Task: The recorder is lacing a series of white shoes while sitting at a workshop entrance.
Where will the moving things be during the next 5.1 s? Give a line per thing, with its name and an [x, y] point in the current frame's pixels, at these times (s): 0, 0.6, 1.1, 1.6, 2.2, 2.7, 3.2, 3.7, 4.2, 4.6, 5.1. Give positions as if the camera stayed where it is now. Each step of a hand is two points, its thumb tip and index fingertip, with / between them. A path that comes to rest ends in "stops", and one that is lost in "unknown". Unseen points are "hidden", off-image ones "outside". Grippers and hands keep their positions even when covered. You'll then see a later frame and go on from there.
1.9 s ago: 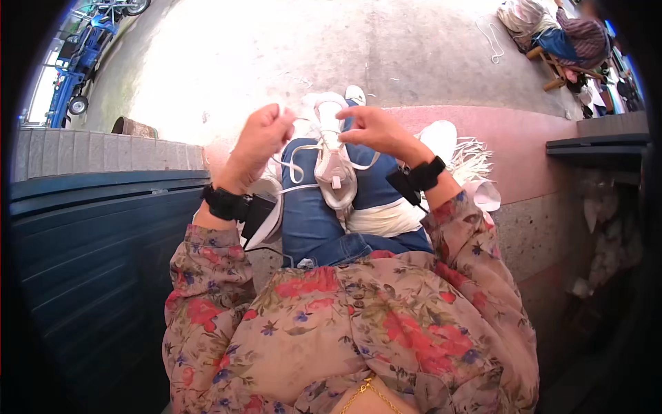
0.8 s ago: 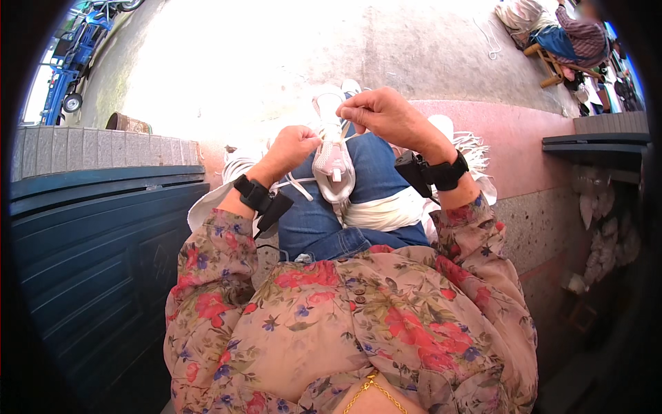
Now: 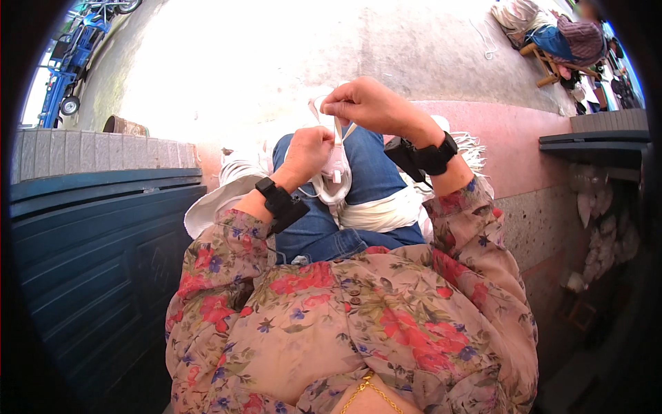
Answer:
white and pink shoe upper: [332, 160] [328, 156] [330, 160] [327, 155] [327, 155] [327, 155] [325, 156] [324, 152] [328, 149] [328, 148] [323, 148]
white shoelace: [338, 130] [328, 130] [328, 142] [329, 143] [330, 143] [324, 147] [324, 143] [323, 139] [329, 136] [328, 138] [322, 136]
left hand: [333, 141]/[330, 140] [329, 136]/[327, 142] [327, 136]/[327, 143] [298, 122]/[301, 127] [143, 116]/[145, 107] [245, 137]/[252, 133] [297, 162]/[301, 160] [299, 150]/[301, 151] [313, 148]/[311, 149] [312, 150]/[308, 153] [314, 156]/[304, 157]
right hand: [328, 112]/[327, 112] [339, 123]/[346, 126] [334, 147]/[343, 152] [470, 148]/[470, 156] [508, 176]/[507, 175] [453, 140]/[448, 136] [346, 153]/[350, 157] [343, 153]/[345, 153] [347, 166]/[350, 154] [357, 159]/[353, 146] [343, 159]/[340, 149]

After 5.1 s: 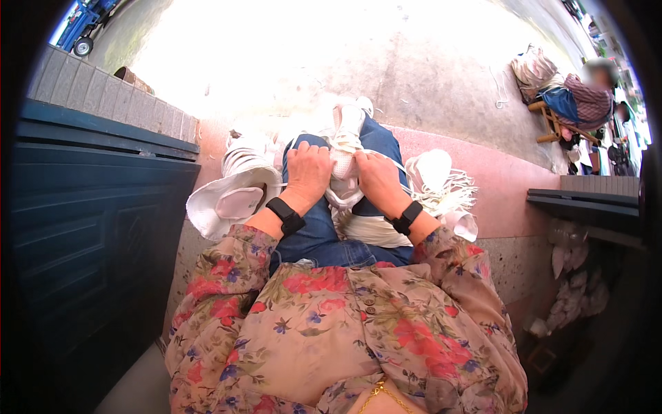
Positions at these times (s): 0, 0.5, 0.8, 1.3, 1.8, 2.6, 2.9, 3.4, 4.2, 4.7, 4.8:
white and pink shoe upper: [345, 155] [342, 155] [346, 160] [345, 152] [342, 150] [348, 161] [346, 163] [353, 172] [350, 164] stops
white shoelace: [346, 143] [342, 142] [357, 150] [345, 142] [346, 142] [357, 149] [401, 146] [403, 146] [344, 155] stops
left hand: [335, 161]/[325, 159] [326, 159]/[324, 156] [327, 162]/[326, 155] [328, 160]/[328, 155] [330, 157]/[330, 154] [329, 149]/[329, 148] [330, 148]/[327, 146] [384, 150]/[386, 151] [318, 166]/[319, 167] [314, 163]/[313, 164] [316, 160]/[314, 161]
right hand: [361, 170]/[360, 160] [361, 161]/[359, 158] [515, 120]/[508, 121] [338, 164]/[336, 159] [338, 165]/[340, 160] [409, 156]/[420, 172] [519, 112]/[512, 135] [506, 96]/[496, 113] [367, 177]/[366, 174] [365, 172]/[365, 167] [362, 172]/[362, 168]

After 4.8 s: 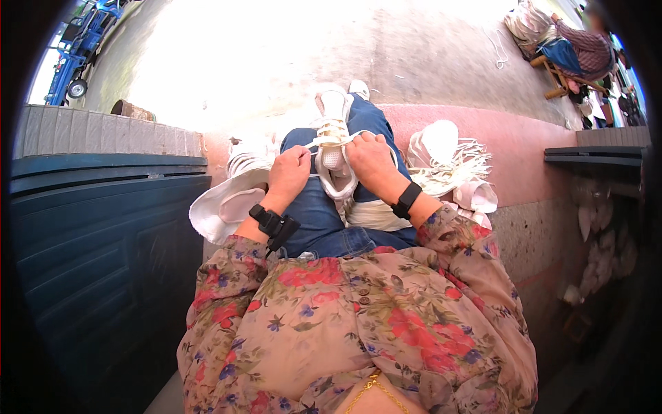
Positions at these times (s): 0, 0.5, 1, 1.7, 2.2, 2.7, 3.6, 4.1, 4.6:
white shoelace: [332, 139] [333, 138] [334, 136] [336, 133] [341, 128] [346, 141] stops
white and pink shoe upper: [227, 207] [227, 207] [227, 207] [227, 207] [227, 207] [227, 207] [250, 143] [288, 133] [300, 131]
left hand: [306, 154]/[306, 155] [310, 149]/[307, 150] [321, 151]/[317, 154] [328, 155]/[327, 153] [341, 110]/[341, 114] [204, 179]/[195, 170] [244, 150]/[252, 145] [267, 164]/[277, 164] [275, 159]/[273, 157]
right hand: [354, 157]/[354, 153] [355, 152]/[359, 151] [352, 154]/[359, 155] [351, 159]/[352, 155] [348, 107]/[346, 106] [389, 114]/[389, 108] [274, 170]/[283, 170] [296, 161]/[294, 161] [312, 147]/[304, 144]

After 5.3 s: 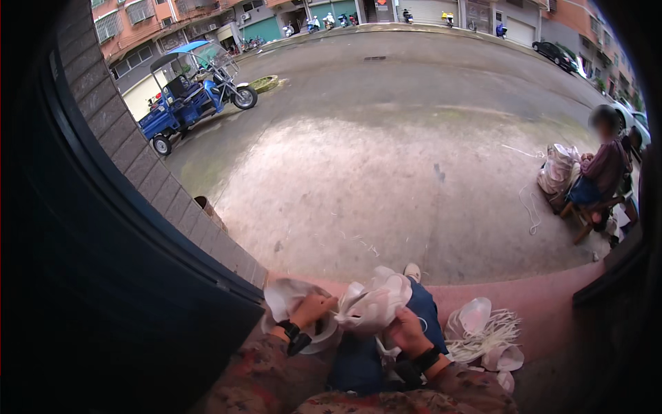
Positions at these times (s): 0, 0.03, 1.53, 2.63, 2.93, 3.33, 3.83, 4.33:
white and pink shoe upper: [372, 301] [373, 302] [397, 312] stops
white shoelace: hidden hidden hidden hidden hidden hidden [431, 355] [424, 332]
left hand: [334, 301]/[329, 307] [334, 303]/[328, 309] [382, 348]/[399, 335] [381, 353]/[389, 346] [395, 352]/[396, 350] [410, 363]/[409, 363] [423, 360]/[422, 357] [387, 335]/[388, 338]
right hand: [394, 308]/[383, 304] [399, 309]/[388, 304] [421, 314]/[402, 313] [409, 332]/[410, 329] [432, 335]/[430, 333] [437, 362]/[436, 359] [440, 354]/[441, 352] [469, 324]/[469, 323]

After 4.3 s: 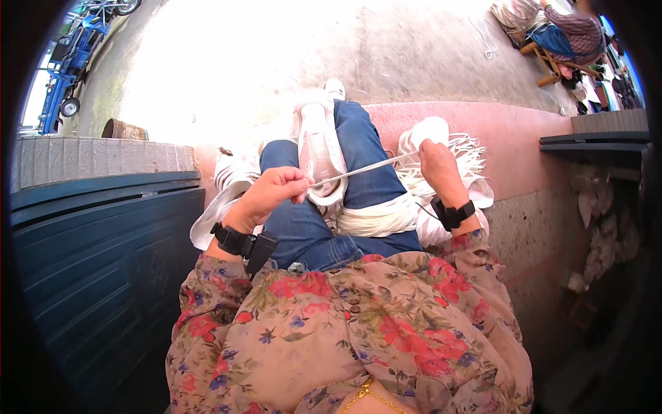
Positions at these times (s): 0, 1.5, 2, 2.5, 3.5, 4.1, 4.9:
white shoelace: [362, 170] [314, 134] [312, 130] [311, 132] [310, 126] [335, 122] [329, 131]
left hand: [310, 184]/[313, 187] [317, 135]/[306, 137] [313, 137]/[307, 126] [309, 134]/[305, 131] [107, 165]/[105, 157] [317, 141]/[317, 141] [313, 133]/[318, 136]
right hand: [423, 154]/[422, 152] [324, 127]/[326, 131] [326, 127]/[322, 121] [320, 135]/[321, 124] [579, 119]/[573, 110] [435, 84]/[425, 78] [344, 138]/[345, 139]

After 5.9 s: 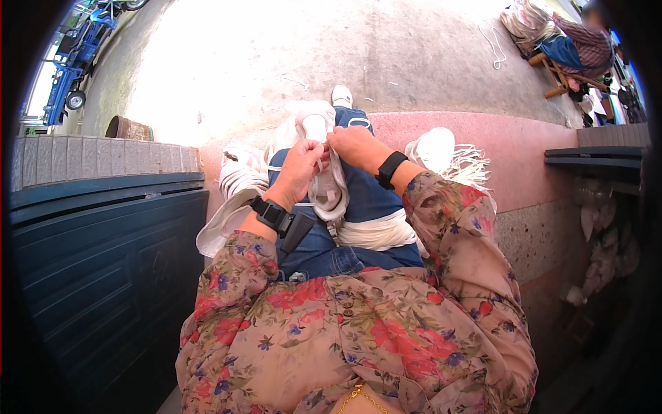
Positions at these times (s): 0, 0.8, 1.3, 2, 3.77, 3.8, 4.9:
white shoelace: [329, 145] [338, 147] [333, 153] [341, 150] [322, 145] [321, 146] [326, 153]
left hand: [322, 146]/[325, 147] [331, 151]/[323, 154] [327, 195]/[324, 196] [332, 126]/[330, 130] [310, 148]/[307, 152] [313, 150]/[307, 153] [310, 162]/[310, 148]
right hand: [337, 144]/[337, 143] [341, 152]/[340, 149] [360, 187]/[350, 183] [356, 142]/[354, 145] [327, 132]/[334, 137] [328, 136]/[334, 142] [345, 198]/[349, 194]

